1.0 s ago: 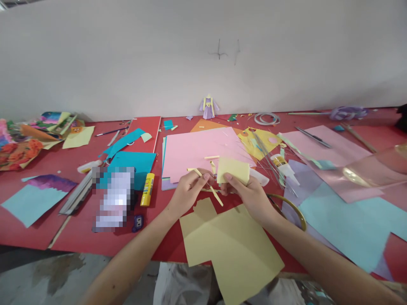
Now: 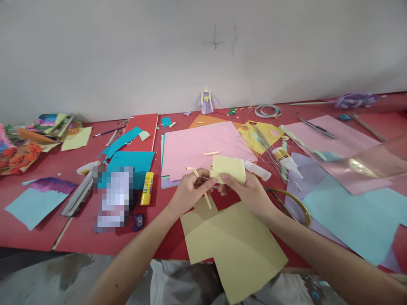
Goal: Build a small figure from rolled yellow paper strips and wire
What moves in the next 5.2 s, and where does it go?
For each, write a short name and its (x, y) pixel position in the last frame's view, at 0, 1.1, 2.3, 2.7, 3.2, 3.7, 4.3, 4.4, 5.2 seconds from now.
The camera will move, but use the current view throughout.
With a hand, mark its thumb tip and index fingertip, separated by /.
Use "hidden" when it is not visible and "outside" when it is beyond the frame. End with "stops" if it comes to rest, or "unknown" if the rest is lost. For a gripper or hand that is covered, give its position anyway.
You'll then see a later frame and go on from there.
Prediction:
small folded yellow paper piece: (228, 169) (223, 184) (226, 199) (226, 197) (225, 198) (221, 196) stops
right hand: (221, 173)/(221, 183) (223, 184)/(213, 175) (218, 186)/(229, 198) (217, 188)/(232, 196) (218, 188)/(229, 197) (219, 184)/(230, 194) (221, 183)/(235, 193) (220, 183)/(233, 194) (220, 183)/(220, 187)

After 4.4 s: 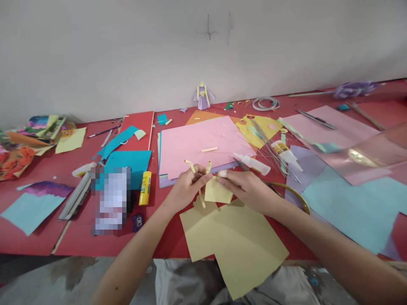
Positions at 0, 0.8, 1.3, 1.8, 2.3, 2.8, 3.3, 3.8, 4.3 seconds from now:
right hand: (219, 179)/(232, 190) (219, 180)/(219, 184) (218, 182)/(221, 188) (220, 182)/(221, 187) (218, 181)/(227, 189) (219, 181)/(227, 191) (218, 182)/(225, 191) (217, 185)/(226, 192) (217, 186)/(221, 191)

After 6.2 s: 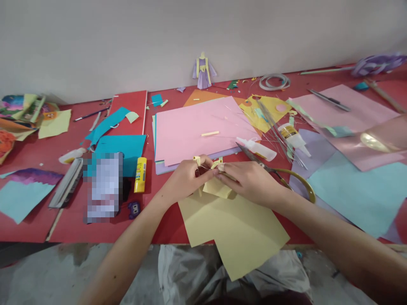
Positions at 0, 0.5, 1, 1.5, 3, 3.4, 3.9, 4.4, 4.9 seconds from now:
wire figure with rolled yellow paper limbs: (205, 167) (206, 168) (207, 169) (209, 171) (205, 169) (204, 166) (202, 165) (198, 161) (197, 160)
left hand: (220, 168)/(216, 173) (220, 170)/(216, 174) (221, 172)/(216, 174) (219, 175)/(216, 176) (220, 170)/(215, 176) (219, 169)/(213, 174) (216, 166)/(211, 174) (212, 159)/(206, 170) (211, 159)/(205, 170)
right hand: (218, 175)/(225, 179) (217, 176)/(225, 180) (219, 176)/(225, 180) (220, 176)/(226, 182) (220, 174)/(225, 181) (222, 172)/(222, 175) (224, 171)/(224, 177) (230, 165)/(230, 173) (228, 166)/(229, 171)

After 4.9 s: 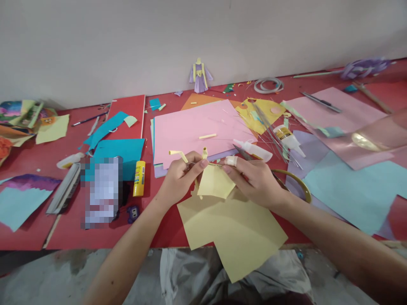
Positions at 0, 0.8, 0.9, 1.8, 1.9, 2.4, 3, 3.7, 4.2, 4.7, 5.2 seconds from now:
wire figure with rolled yellow paper limbs: (195, 163) (196, 163) (196, 163) (197, 172) (197, 172) (194, 167) (196, 166) (193, 161) (192, 159) (192, 159) (197, 162)
small folded yellow paper piece: (216, 181) (216, 185) (216, 185) (221, 189) (220, 188) (217, 184) (215, 184) (213, 177) (215, 176) (213, 176) (217, 182)
left hand: (209, 162)/(203, 172) (213, 166)/(208, 170) (212, 166)/(206, 172) (212, 171)/(215, 171) (212, 171)/(216, 171) (214, 169)/(209, 168) (215, 168)/(208, 171) (211, 163)/(202, 168) (211, 158)/(202, 167) (208, 158)/(200, 166) (214, 166)/(207, 169)
right hand: (225, 168)/(226, 173) (223, 172)/(227, 177) (222, 172)/(227, 177) (219, 169)/(224, 180) (219, 170)/(221, 179) (219, 168)/(225, 177) (218, 171)/(232, 180) (222, 167)/(222, 171) (226, 161)/(233, 174) (222, 164)/(223, 170) (222, 165)/(220, 170)

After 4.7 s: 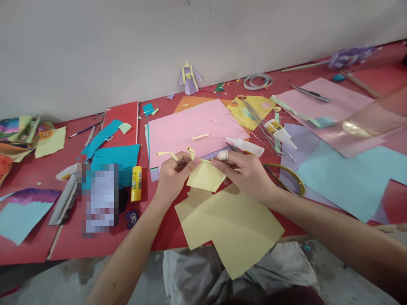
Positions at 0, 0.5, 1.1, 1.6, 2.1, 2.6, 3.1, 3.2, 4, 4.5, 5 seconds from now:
wire figure with rolled yellow paper limbs: (184, 160) (190, 163) (193, 164) (196, 166) (197, 167) (199, 167) (199, 168) (200, 168) (203, 170) (203, 170) (198, 169)
small folded yellow paper piece: (206, 175) (210, 181) (210, 183) (208, 186) (208, 187) (208, 188) (208, 188) (208, 188) (210, 189) stops
left hand: (200, 158)/(193, 167) (206, 166)/(200, 169) (208, 167)/(204, 170) (209, 169)/(205, 173) (208, 171)/(205, 173) (208, 172)/(205, 175) stops
right hand: (213, 163)/(216, 169) (213, 164)/(213, 169) (212, 167)/(214, 173) (209, 171)/(215, 179) (209, 172)/(214, 179) (210, 173)/(215, 180) (209, 174)/(216, 180) (209, 174)/(215, 180) (213, 176)/(216, 182) (213, 177)/(216, 181) (210, 175)/(220, 184)

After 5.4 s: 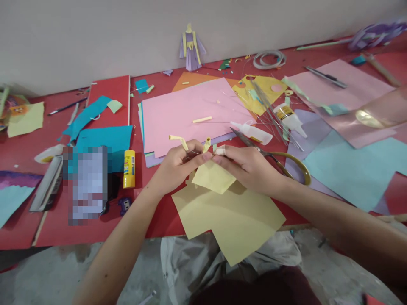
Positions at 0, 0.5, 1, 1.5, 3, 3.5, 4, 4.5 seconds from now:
wire figure with rolled yellow paper limbs: (195, 151) (192, 147) (179, 140) (187, 143) (186, 151) (193, 151) (190, 159) (181, 153)
small folded yellow paper piece: (214, 176) (212, 172) (205, 159) (219, 150) (221, 167) (222, 169) (227, 166) (221, 147)
left hand: (214, 155)/(205, 161) (210, 153)/(203, 154) (195, 138)/(191, 144) (205, 143)/(201, 149) (204, 149)/(205, 153) (203, 162)/(214, 151) (211, 161)/(208, 161) (206, 152)/(199, 152)
right hand: (212, 158)/(223, 168) (213, 157)/(218, 164) (229, 163)/(204, 151) (223, 150)/(217, 148) (232, 151)/(217, 149) (217, 154)/(213, 152) (215, 163)/(212, 160) (260, 140)/(212, 159)

